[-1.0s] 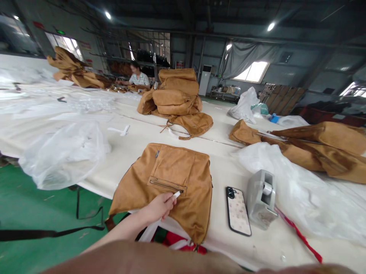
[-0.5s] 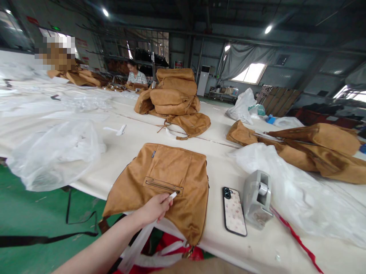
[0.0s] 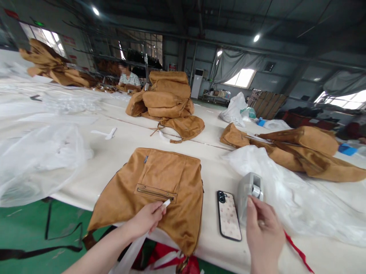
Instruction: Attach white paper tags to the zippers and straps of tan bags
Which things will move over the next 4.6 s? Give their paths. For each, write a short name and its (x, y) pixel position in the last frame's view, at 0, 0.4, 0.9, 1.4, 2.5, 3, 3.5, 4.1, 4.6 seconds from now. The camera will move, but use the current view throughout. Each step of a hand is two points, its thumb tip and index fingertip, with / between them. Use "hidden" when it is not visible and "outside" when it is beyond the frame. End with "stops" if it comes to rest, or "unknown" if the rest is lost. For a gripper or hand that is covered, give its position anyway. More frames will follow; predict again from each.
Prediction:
long white paper strip: (141, 236) (142, 237) (142, 238) (136, 247) (133, 251) (133, 260) (163, 213) (126, 263) (130, 266)
piece of clear tape: hidden (257, 205) (256, 219) (198, 215) (164, 215) hidden hidden hidden hidden
left hand: (168, 207)/(163, 214) (168, 207)/(163, 214) (169, 206)/(163, 214) (165, 207)/(163, 218) (165, 207)/(157, 221) (163, 213)/(156, 230) (158, 228)/(161, 227) (158, 215)/(153, 231) (159, 230)/(152, 248)
right hand: (250, 205)/(249, 199) (260, 208)/(260, 210) (259, 224)/(258, 228) (191, 217)/(190, 220) (163, 216)/(162, 222) (162, 215)/(163, 226) (167, 209)/(163, 228) (157, 221)/(157, 232) (158, 217)/(153, 219)

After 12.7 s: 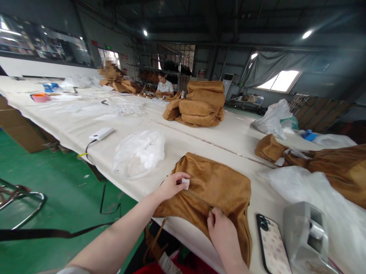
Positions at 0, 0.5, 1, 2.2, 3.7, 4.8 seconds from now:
small white paper tag: (185, 183) (207, 212) (210, 209) (210, 208) (212, 209) (210, 210)
left hand: (188, 183)/(189, 179) (207, 214)/(212, 215) (208, 213)/(211, 220) (209, 212)/(213, 213) (213, 211)/(214, 218) (213, 213)/(210, 217)
right hand: (213, 213)/(210, 217) (220, 218)/(217, 218) (217, 219)/(214, 218) (216, 205)/(211, 210) (211, 208)/(209, 219) outside

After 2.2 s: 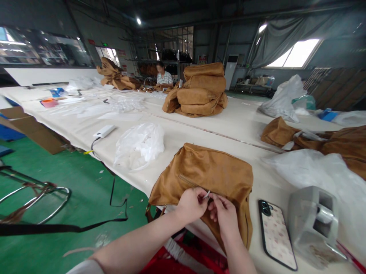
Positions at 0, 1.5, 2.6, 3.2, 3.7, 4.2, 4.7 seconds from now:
piece of clear tape: hidden hidden (334, 254) (264, 231) (210, 203) hidden hidden
left hand: (207, 200)/(211, 201) (210, 198)/(212, 205) (210, 201)/(208, 204) (204, 202)/(207, 192) (203, 205)/(208, 197) (209, 201)/(211, 204) (206, 205)/(211, 204)
right hand: (213, 193)/(209, 198) (208, 196)/(206, 207) (335, 263)/(336, 264) (266, 242)/(261, 242) (209, 202)/(209, 209) stops

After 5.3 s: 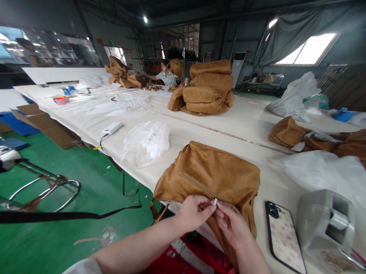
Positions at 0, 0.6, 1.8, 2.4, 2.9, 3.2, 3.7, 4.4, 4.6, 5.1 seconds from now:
small white paper tag: (214, 202) (211, 204) (213, 202) (222, 202) hidden hidden hidden hidden hidden hidden
left hand: (216, 207)/(216, 212) (210, 198)/(213, 202) (217, 189)/(218, 190) (222, 195)/(220, 195) (221, 197)/(218, 196) (222, 195)/(221, 192) (200, 170)/(200, 157) (198, 171)/(199, 160) (185, 166)/(186, 156) (165, 178)/(166, 174)
right hand: (218, 203)/(214, 206) (215, 202)/(217, 213) (209, 206)/(212, 212) (225, 205)/(222, 207) (227, 198)/(228, 205) (227, 204)/(226, 208) (220, 201)/(215, 197) (231, 200)/(225, 202) (253, 211)/(254, 208) unknown

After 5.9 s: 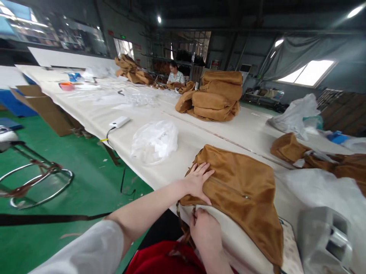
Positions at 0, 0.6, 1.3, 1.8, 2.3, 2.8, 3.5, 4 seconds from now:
tan bag with long zipper: (236, 190) (236, 188) (237, 188) (237, 189) (236, 189) (237, 189) (226, 184) (223, 182)
left hand: (211, 206)/(215, 170) (204, 209)/(213, 171) (191, 212)/(207, 184) (191, 208)/(207, 185) (191, 207)/(206, 187) (200, 212)/(214, 188) (202, 208)/(216, 187) (202, 200)/(214, 185)
right hand: (194, 216)/(196, 219) (198, 222)/(194, 224) (196, 211)/(191, 217) (195, 210)/(188, 214) (193, 209)/(186, 214) (192, 211)/(186, 218) (185, 233)/(184, 227) outside

